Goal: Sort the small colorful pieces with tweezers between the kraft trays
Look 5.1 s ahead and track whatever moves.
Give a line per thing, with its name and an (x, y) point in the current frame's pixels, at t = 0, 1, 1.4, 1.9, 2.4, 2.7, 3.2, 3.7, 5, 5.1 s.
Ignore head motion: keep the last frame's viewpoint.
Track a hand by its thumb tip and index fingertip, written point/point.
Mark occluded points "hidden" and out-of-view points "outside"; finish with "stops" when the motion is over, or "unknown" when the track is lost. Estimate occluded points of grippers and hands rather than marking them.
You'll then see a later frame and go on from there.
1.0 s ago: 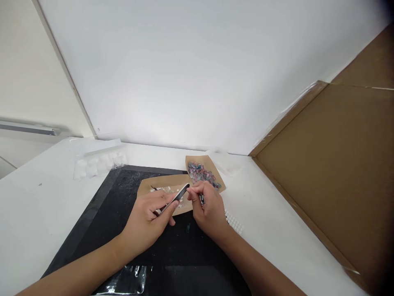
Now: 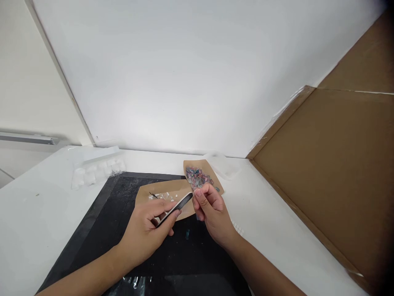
right hand: (197, 189)/(200, 198) (200, 188)/(199, 196) (223, 177)/(220, 185) (232, 180)/(236, 178) (240, 176)/(242, 171) (233, 179)/(233, 177) (230, 176)/(229, 183) (235, 174)/(236, 179) (235, 185)/(229, 163) (235, 187)/(233, 161)

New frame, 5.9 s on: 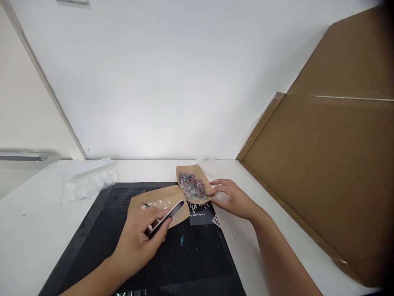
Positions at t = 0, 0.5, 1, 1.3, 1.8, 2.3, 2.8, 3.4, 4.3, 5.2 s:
left hand: (169, 222)/(171, 220) (169, 222)/(173, 217) (168, 221)/(173, 216) (169, 222)/(174, 216) (168, 220)/(171, 216) (168, 219)/(171, 214) (171, 220)/(176, 214) (170, 218)/(173, 212) (170, 218)/(172, 214) (170, 220)/(177, 214)
right hand: (212, 200)/(209, 195) (213, 187)/(215, 190) (201, 194)/(204, 201) (196, 197)/(197, 200) (188, 206)/(192, 199) (184, 213)/(186, 209) (179, 215)/(177, 209) (179, 213)/(174, 207) (180, 215)/(170, 212) (180, 211)/(179, 212)

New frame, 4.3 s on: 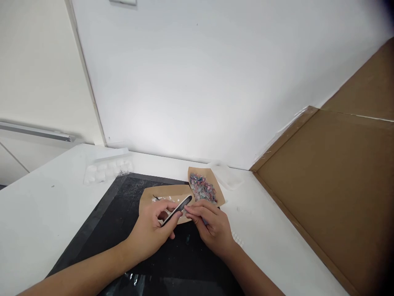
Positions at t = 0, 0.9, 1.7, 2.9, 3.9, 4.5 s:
right hand: (191, 213)/(183, 208) (191, 209)/(191, 210) (190, 207)/(192, 211) (198, 205)/(198, 207) (189, 209)/(190, 214) (190, 208)/(191, 212)

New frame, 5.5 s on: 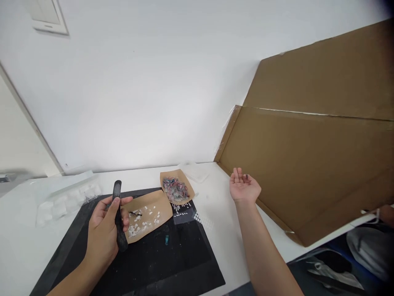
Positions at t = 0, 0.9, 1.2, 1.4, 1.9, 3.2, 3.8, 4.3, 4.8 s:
black curved nail file: (118, 215) (124, 219) (124, 220) (125, 220) (133, 213) (141, 215) stops
left hand: (122, 197)/(122, 200) (129, 200)/(128, 203) (129, 201)/(128, 203) (130, 201)/(129, 204) (141, 205)/(139, 207) (149, 211)/(148, 211) (149, 210)/(148, 212) (149, 210)/(148, 211) (147, 209)/(146, 209)
right hand: (247, 176)/(247, 177) (218, 169)/(219, 174) (213, 171)/(214, 176) (213, 170)/(215, 176) (206, 171)/(208, 176) (172, 199)/(172, 200) (172, 198)/(172, 199) (187, 184)/(187, 185) (192, 182)/(192, 183)

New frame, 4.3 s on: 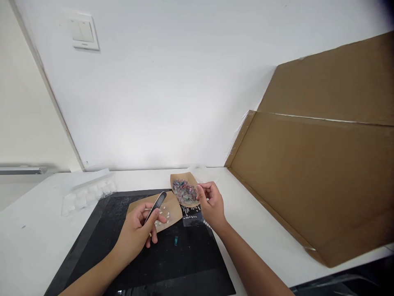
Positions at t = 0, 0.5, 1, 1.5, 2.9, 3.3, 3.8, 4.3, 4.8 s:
black curved nail file: (153, 211) (152, 211) (122, 207) (123, 208) (135, 216) (133, 214) (126, 211) stops
left hand: (161, 209)/(159, 210) (159, 208)/(157, 208) (123, 192)/(123, 194) (123, 194)/(123, 196) (141, 194)/(136, 206) (137, 194)/(132, 207) (124, 197)/(130, 200) (127, 196)/(127, 203) (129, 195)/(125, 207)
right hand: (198, 187)/(198, 188) (203, 186)/(202, 186) (251, 181)/(249, 181) (247, 181)/(246, 182) (234, 179)/(233, 179) (237, 185)/(238, 184) stops

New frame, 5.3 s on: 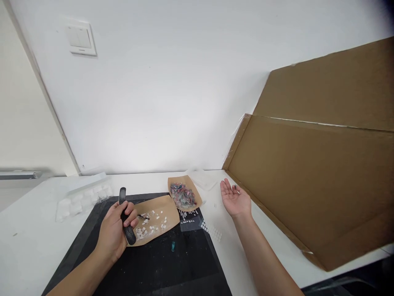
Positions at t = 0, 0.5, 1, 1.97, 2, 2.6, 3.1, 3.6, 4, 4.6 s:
black curved nail file: (125, 217) (125, 216) (128, 218) (130, 220) (130, 220) (133, 219) (139, 228) (138, 225) (139, 228) (154, 227)
left hand: (133, 200)/(123, 209) (133, 199)/(126, 208) (134, 198)/(129, 213) (133, 203)/(139, 203) (132, 202)/(139, 203) (133, 200)/(139, 201) (151, 204)/(146, 219) (143, 204)/(147, 206) (148, 205)/(152, 209) (162, 217)/(162, 233)
right hand: (234, 186)/(236, 186) (232, 187)/(233, 186) (230, 186)/(231, 186) (227, 186)/(228, 186) (227, 186)/(228, 186) (227, 184)/(227, 185) (197, 192)/(197, 194) (212, 186)/(211, 190) (204, 186)/(205, 190) (166, 222)/(167, 226)

